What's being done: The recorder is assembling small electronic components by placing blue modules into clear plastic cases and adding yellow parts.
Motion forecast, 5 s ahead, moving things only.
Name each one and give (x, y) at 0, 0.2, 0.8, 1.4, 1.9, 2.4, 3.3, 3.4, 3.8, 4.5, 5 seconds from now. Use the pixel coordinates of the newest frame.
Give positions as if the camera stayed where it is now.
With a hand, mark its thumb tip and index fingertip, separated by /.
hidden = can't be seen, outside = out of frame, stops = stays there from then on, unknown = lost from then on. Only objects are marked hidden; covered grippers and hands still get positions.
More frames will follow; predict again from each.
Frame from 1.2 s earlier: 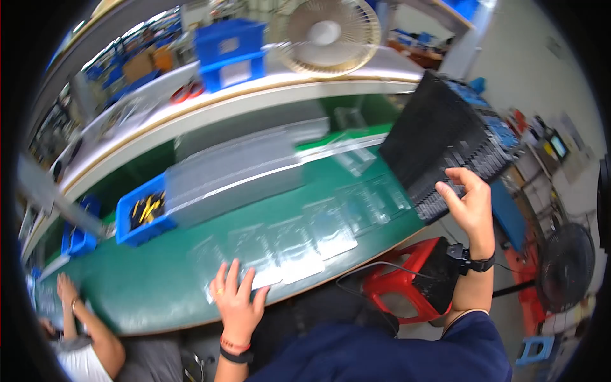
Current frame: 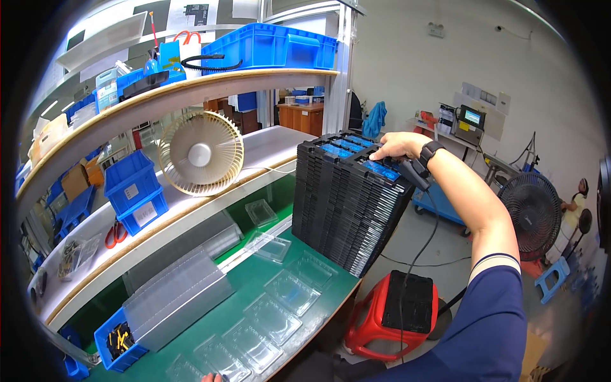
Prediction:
blue electronic module: hidden hidden (204, 346) (192, 378) stops
blue electronic module: hidden hidden (198, 330) (196, 353) (219, 363) stops
blue electronic module: hidden hidden hidden hidden hidden hidden hidden hidden hidden (251, 250) (254, 350)
blue electronic module: hidden hidden hidden hidden hidden hidden (368, 153) (367, 150) (339, 170) (266, 222) (260, 320)
left hand: outside/(217, 378) outside/(217, 378) outside outside (239, 380)/outside (249, 375)/(233, 367) (251, 376)/(238, 371) (252, 377)/(238, 370) (253, 378)/(239, 372) (258, 374)/(247, 365) (267, 376)/(257, 364)
right hand: (371, 158)/(384, 156) (384, 158)/(387, 146) (218, 328)/(209, 313) (200, 361)/(197, 335) (223, 357)/(219, 332) (372, 166)/(381, 155) (359, 159)/(379, 153) (358, 157)/(377, 148) (338, 144)/(340, 142) (277, 226)/(276, 212) (261, 332)/(263, 309)

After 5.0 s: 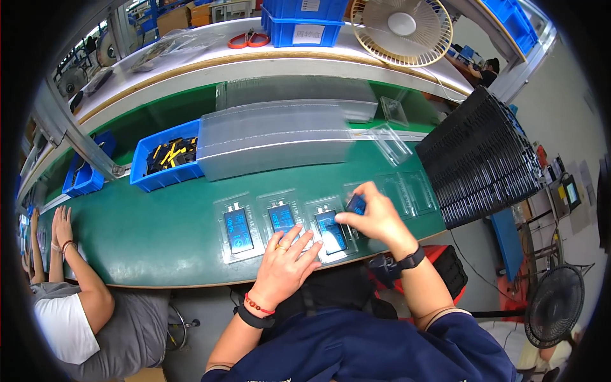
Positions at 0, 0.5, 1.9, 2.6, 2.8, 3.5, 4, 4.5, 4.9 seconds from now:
blue electronic module: (357, 204) (358, 213) (339, 224) stops
blue electronic module: hidden hidden hidden hidden hidden (438, 152) (372, 213) (366, 212) (366, 212)
blue electronic module: hidden hidden hidden hidden hidden (473, 148) (395, 191) (415, 192) (409, 192)
left hand: (318, 265)/(321, 246) (339, 269)/(338, 247) (328, 268)/(329, 246) (325, 271)/(324, 251) (326, 270)/(325, 251) (343, 274)/(346, 249) (348, 274)/(356, 243) (343, 272)/(355, 243) (336, 267)/(329, 230)
right hand: (342, 216)/(358, 196) (365, 207)/(374, 198) (506, 110)/(515, 115) (501, 110)/(511, 117) (501, 115)/(510, 118) (468, 151)/(474, 139) (388, 204)/(397, 192) (411, 189)/(419, 181) (404, 189)/(418, 186)

